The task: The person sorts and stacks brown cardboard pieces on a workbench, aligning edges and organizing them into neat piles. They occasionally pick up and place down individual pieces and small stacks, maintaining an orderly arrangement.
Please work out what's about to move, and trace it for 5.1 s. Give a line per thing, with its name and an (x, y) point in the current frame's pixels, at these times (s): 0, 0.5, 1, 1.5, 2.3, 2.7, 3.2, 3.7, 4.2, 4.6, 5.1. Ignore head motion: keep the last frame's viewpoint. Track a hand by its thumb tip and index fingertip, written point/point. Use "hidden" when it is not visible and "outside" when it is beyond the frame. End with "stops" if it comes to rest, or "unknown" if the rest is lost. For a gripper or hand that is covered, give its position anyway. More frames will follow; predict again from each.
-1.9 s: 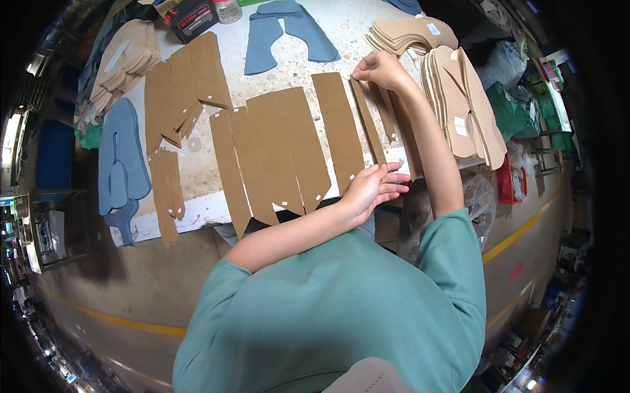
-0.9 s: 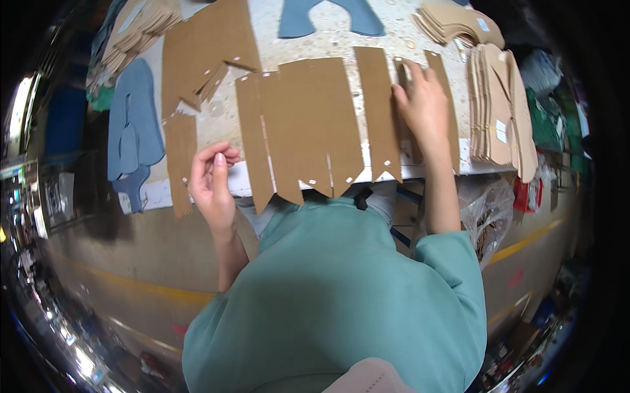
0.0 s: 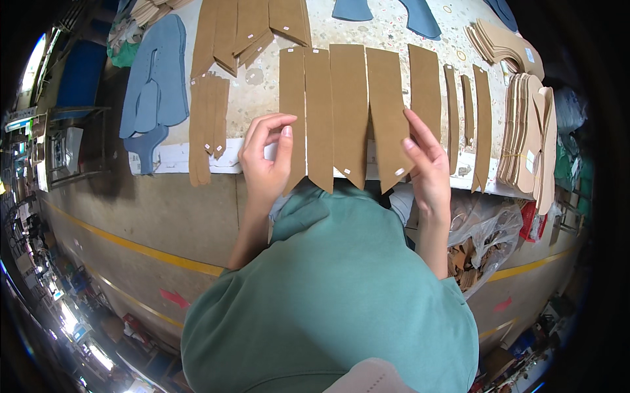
wide brown pointed piece: (388, 116) (347, 106) (348, 115) (367, 99) (420, 113) (415, 116) (413, 95) (416, 114) (415, 68) (424, 69) (431, 111)
wide brown pointed piece: (349, 115) (349, 115) hidden hidden (406, 75) hidden hidden hidden hidden hidden hidden
left hand: (287, 129)/(290, 116) (334, 143)/(328, 117) (306, 132)/(304, 118) (301, 131)/(301, 121) (302, 130)/(301, 120) (303, 128)/(302, 120) (302, 129)/(303, 121) (306, 132)/(307, 122) (293, 123)/(295, 112) (284, 129)/(285, 119) (263, 123)/(263, 111)
right hand: (402, 140)/(406, 111) (355, 138)/(364, 98) (376, 132)/(387, 95) (388, 130)/(379, 96) (430, 129)/(430, 102) (429, 132)/(430, 104) (407, 119)/(428, 95) (440, 79)/(451, 58) (410, 107)/(413, 69) (408, 103)/(421, 76) (449, 140)/(462, 118)

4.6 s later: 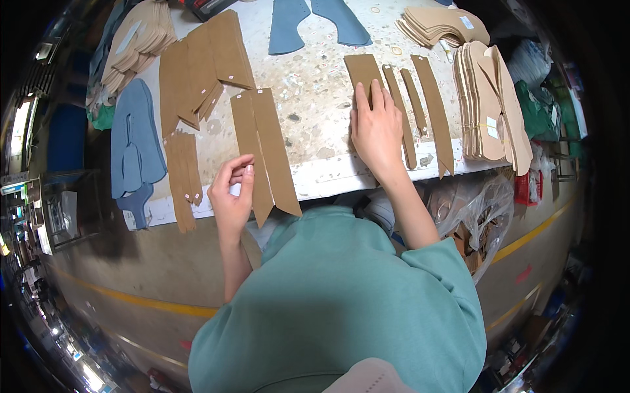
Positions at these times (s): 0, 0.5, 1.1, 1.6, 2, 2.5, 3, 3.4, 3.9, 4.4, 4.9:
wide brown pointed piece: (364, 77) (375, 115) stops
medium brown pointed strip: (247, 143) (247, 143) (247, 143) (247, 143) (247, 143) (249, 158) (284, 160) (280, 158) (272, 117) (286, 149) (286, 149)
medium brown pointed strip: (274, 150) (274, 150) (274, 150) (274, 150) (274, 150) (274, 151) (322, 149) (313, 142) (333, 131) (320, 134) (311, 141)
left hand: (249, 168)/(248, 158) (230, 166)/(229, 156) (230, 168)/(229, 160) (230, 171)/(228, 164) (251, 206)/(258, 223) (255, 185)/(246, 160) (297, 199)/(295, 167) (283, 177)/(275, 143) (275, 144)/(257, 99) (294, 188)/(285, 152) (295, 188)/(281, 152)
right hand: (357, 114)/(362, 85) (405, 137)/(412, 111) (415, 130)/(422, 107) (404, 121)/(411, 94) (319, 211)/(303, 181) (296, 179)/(280, 144) (349, 179)/(334, 147) (338, 166)/(324, 135) (355, 157)/(343, 131) (344, 156)/(329, 129) (335, 163)/(320, 133)

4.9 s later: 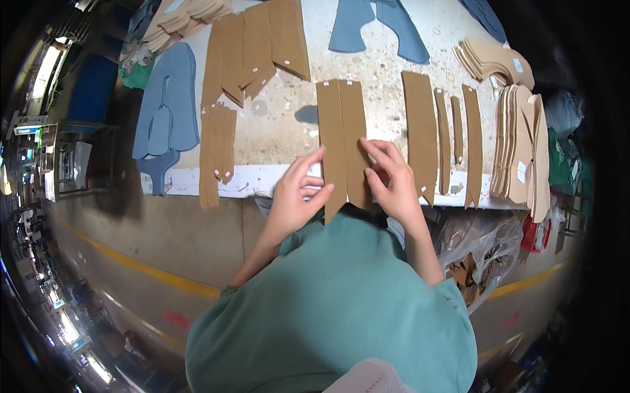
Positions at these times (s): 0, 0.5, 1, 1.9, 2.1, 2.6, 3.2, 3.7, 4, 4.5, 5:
medium brown pointed strip: (332, 147) (330, 149) (320, 193) (317, 222) (316, 224) (354, 227) hidden hidden hidden hidden hidden
medium brown pointed strip: (355, 144) (354, 143) (332, 152) (327, 158) (329, 158) (342, 158) (471, 147) (466, 143) (467, 139) (470, 126) (470, 126)
left hand: (328, 187)/(322, 148) (325, 185)/(317, 150) (312, 192)/(312, 166) (316, 193)/(312, 167) (317, 193)/(313, 166) (339, 201)/(341, 175) (338, 197)/(346, 181) (337, 198)/(345, 182) (333, 195)/(340, 182) (332, 173)/(331, 158) (337, 179)/(334, 166)
right hand: (372, 171)/(365, 139) (361, 179)/(360, 143) (343, 180)/(340, 144) (337, 161)/(330, 131) (335, 155)/(330, 128) (360, 176)/(349, 145) (481, 150)/(479, 127) (479, 161)/(481, 140) (464, 170)/(482, 149) outside outside

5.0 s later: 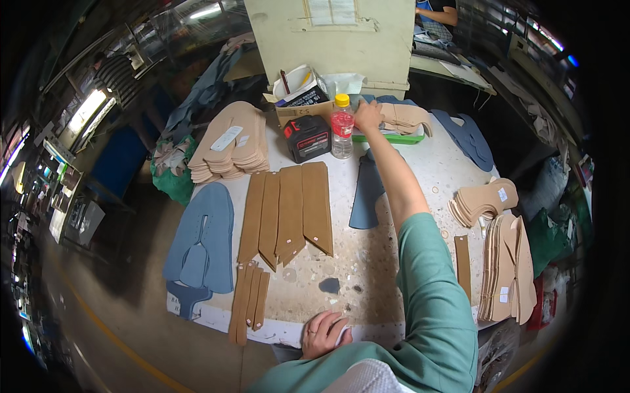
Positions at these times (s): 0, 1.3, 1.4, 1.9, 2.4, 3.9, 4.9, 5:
black smartphone: (356, 108) (428, 131) (427, 130) (413, 121) (366, 110) hidden hidden hidden
left hand: (347, 330)/(346, 321) (343, 327)/(343, 321) (343, 327)/(343, 321) (346, 329)/(345, 322) (345, 329)/(346, 322) (349, 374)/(344, 373) (329, 360)/(328, 363) (327, 360)/(326, 362)
right hand: (344, 111)/(361, 105) (446, 115)/(411, 115) (444, 114)/(409, 115) (425, 105)/(400, 112) (371, 103)/(370, 100) (412, 310)/(409, 301) (381, 322)/(378, 314) (381, 323)/(378, 314)

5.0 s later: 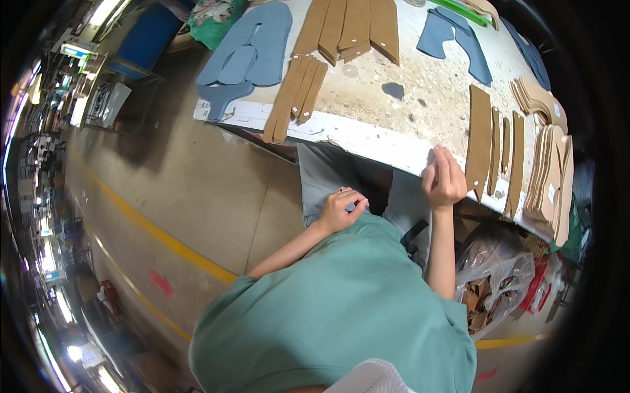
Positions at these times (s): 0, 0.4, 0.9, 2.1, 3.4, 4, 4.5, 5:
wide brown pointed piece: (356, 22) (356, 22) (356, 22) (357, 20) (375, 98) (378, 62) (374, 97) (376, 115)
wide brown pointed piece: (384, 27) (384, 27) (384, 27) (384, 22) (412, 117) (417, 122) (418, 122) (411, 124)
left hand: (365, 201)/(363, 205) (383, 201)/(381, 202) (348, 45)/(348, 41) (346, 42)/(341, 38) (363, 115)/(366, 99) (369, 73)/(368, 41) (365, 115)/(368, 92) (363, 139)/(370, 112)
right hand: (438, 161)/(437, 148) (434, 162)/(433, 149) (454, 99)/(449, 93) (391, 51)/(392, 48) (431, 120)/(441, 97) (425, 137)/(427, 108) (427, 140)/(433, 107) (418, 146)/(422, 114)

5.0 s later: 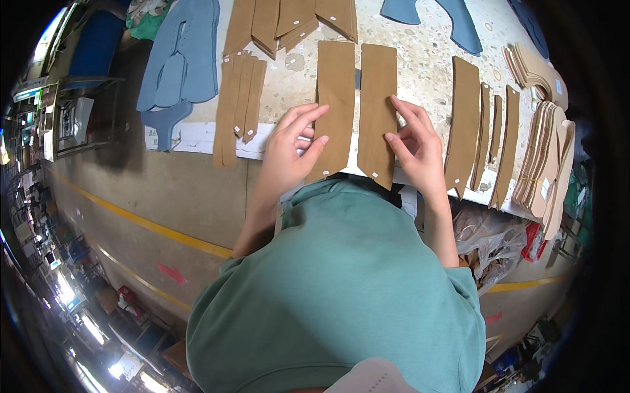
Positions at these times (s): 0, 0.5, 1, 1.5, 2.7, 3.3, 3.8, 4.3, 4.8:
wide brown pointed piece: (378, 114) (370, 114) (369, 92) (372, 88) (368, 116) stops
medium brown pointed strip: outside outside outside (226, 4) (411, 98) (400, 100) (399, 119) (397, 118) (397, 94)
medium brown pointed strip: hidden hidden hidden hidden outside outside outside (389, 11) (422, 114)
left hand: (322, 140)/(327, 107) (325, 134)/(324, 107) (229, 14)/(226, 6) (242, 2)/outside (273, 9)/(254, 1) (270, 9)/outside outside outside (396, 151)/(399, 101)
right hand: (389, 137)/(392, 99) (377, 131)/(373, 101) (354, 134)/(349, 109) (356, 138)/(349, 114) (404, 125)/(416, 92) (402, 139)/(406, 101) (400, 157)/(404, 131) (445, 136)/(445, 114) (424, 143)/(430, 111)

